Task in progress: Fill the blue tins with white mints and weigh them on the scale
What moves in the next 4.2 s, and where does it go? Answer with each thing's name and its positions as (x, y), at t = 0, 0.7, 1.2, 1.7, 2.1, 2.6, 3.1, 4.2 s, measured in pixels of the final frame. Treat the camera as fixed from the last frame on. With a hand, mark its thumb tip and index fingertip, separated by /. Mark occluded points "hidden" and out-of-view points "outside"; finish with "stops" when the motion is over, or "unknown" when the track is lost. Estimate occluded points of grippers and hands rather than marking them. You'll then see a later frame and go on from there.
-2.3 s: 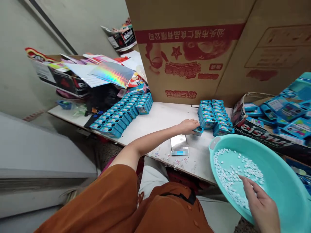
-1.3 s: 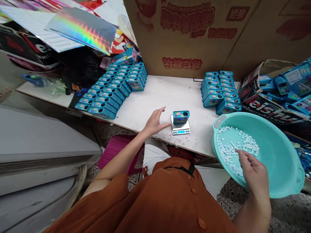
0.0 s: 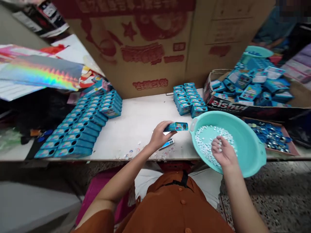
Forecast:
blue mint tin: (178, 127) (211, 135) (170, 128) (160, 131) (160, 132) (160, 132) (160, 132) (206, 136)
handful of white mints: (219, 145) (222, 147) (224, 148) (228, 152) (228, 152) (225, 152) (225, 151) (211, 143)
left hand: (176, 132)/(174, 124) (204, 135)/(212, 131) (171, 131)/(165, 128) (162, 135)/(156, 130) (155, 141)/(147, 134) unknown

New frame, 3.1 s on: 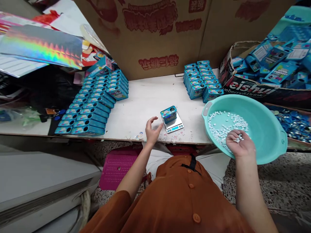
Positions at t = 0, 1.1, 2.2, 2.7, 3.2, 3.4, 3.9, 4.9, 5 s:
blue mint tin: (169, 115) (222, 121) (165, 111) (163, 112) (171, 114) stops
handful of white mints: (239, 138) (223, 129) (231, 132) (232, 131) (234, 133) (235, 133) (235, 133) (239, 131) (237, 130)
left hand: (163, 123)/(157, 117) (213, 118)/(223, 116) (167, 116)/(162, 111) (165, 117)/(159, 113) (169, 120)/(161, 110) (154, 115)/(151, 110) (153, 118)/(155, 117) (170, 117)/(159, 108) (171, 119)/(159, 109)
right hand: (236, 132)/(241, 133) (226, 124)/(227, 120) (235, 129)/(236, 125) (235, 129)/(237, 126) (237, 131)/(240, 127) (237, 132)/(240, 127) (238, 131)/(241, 127) (247, 129)/(242, 123) (248, 124)/(239, 121)

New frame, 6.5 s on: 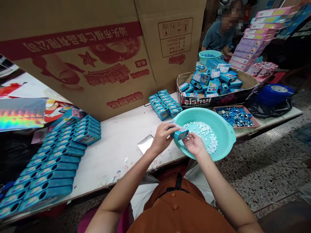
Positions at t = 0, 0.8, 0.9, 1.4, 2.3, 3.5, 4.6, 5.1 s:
blue mint tin: (180, 134) (144, 139) (144, 141) (145, 141) (147, 139) (88, 142) (90, 141) (90, 141)
left hand: (173, 134)/(179, 129) (147, 143)/(142, 139) (147, 145)/(139, 138) (130, 159)/(128, 156) (150, 143)/(141, 133) (87, 142)/(86, 142) (163, 116)/(163, 107) (163, 120)/(163, 111)
right hand: (190, 133)/(188, 130) (200, 132)/(198, 129) (198, 133)/(195, 131) (196, 145)/(194, 146) (192, 143)/(193, 143) unknown

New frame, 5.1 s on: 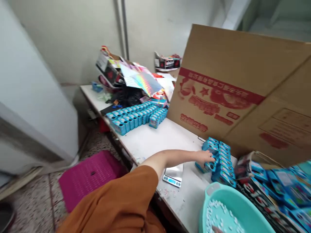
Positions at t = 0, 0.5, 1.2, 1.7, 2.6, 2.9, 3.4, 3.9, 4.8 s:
blue mint tin: (208, 164) (205, 167) (200, 164) (179, 164) stops
left hand: (205, 169)/(213, 162) (201, 167)/(207, 164) (195, 164)/(199, 160) (180, 166)/(181, 159) (161, 169)/(161, 156) (162, 167)/(162, 156) (162, 166)/(162, 157) (159, 166)/(159, 159) (158, 165)/(159, 160)

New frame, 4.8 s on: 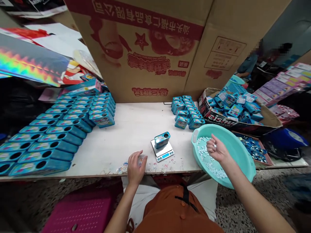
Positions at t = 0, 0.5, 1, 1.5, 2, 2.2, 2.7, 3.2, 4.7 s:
handful of white mints: (214, 146) (175, 127) (169, 127) (168, 128) hidden hidden hidden hidden hidden
left hand: (145, 157)/(143, 152) (144, 158)/(143, 153) (144, 158)/(143, 153) (144, 158)/(144, 154) (144, 158)/(144, 154) (143, 158)/(143, 154) (162, 147)/(153, 136) (161, 139)/(159, 136) (169, 133)/(166, 125)
right hand: (209, 134)/(214, 143) (174, 116)/(176, 122) (171, 115)/(170, 123) (170, 116)/(168, 125) (178, 115)/(174, 125) (197, 121)/(193, 129) (210, 151)/(208, 155) (215, 160)/(212, 162) (220, 164)/(217, 165)

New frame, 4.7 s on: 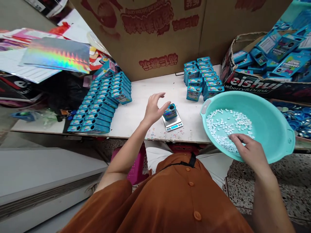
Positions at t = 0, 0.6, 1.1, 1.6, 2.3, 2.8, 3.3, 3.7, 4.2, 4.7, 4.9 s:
blue mint tin: (170, 112) (170, 112) (171, 110) (213, 113) (223, 109) (213, 110) (168, 111) stops
left hand: (170, 103)/(167, 95) (160, 110)/(160, 104) (174, 114)/(171, 107) (207, 111)/(219, 109) (220, 114)/(228, 116) (211, 114)/(214, 104) (172, 113)/(167, 107) (171, 114)/(167, 108) (160, 117)/(155, 109) (148, 125)/(147, 123) (149, 125)/(148, 123)
right hand: (232, 137)/(229, 139) (227, 134)/(226, 136) (224, 132)/(223, 134) (231, 120)/(225, 121) (228, 119)/(227, 117) (230, 121)/(226, 119) (228, 127)/(222, 128) (229, 130)/(224, 131) (215, 135)/(214, 131) (214, 135)/(214, 136) (214, 135)/(215, 137)

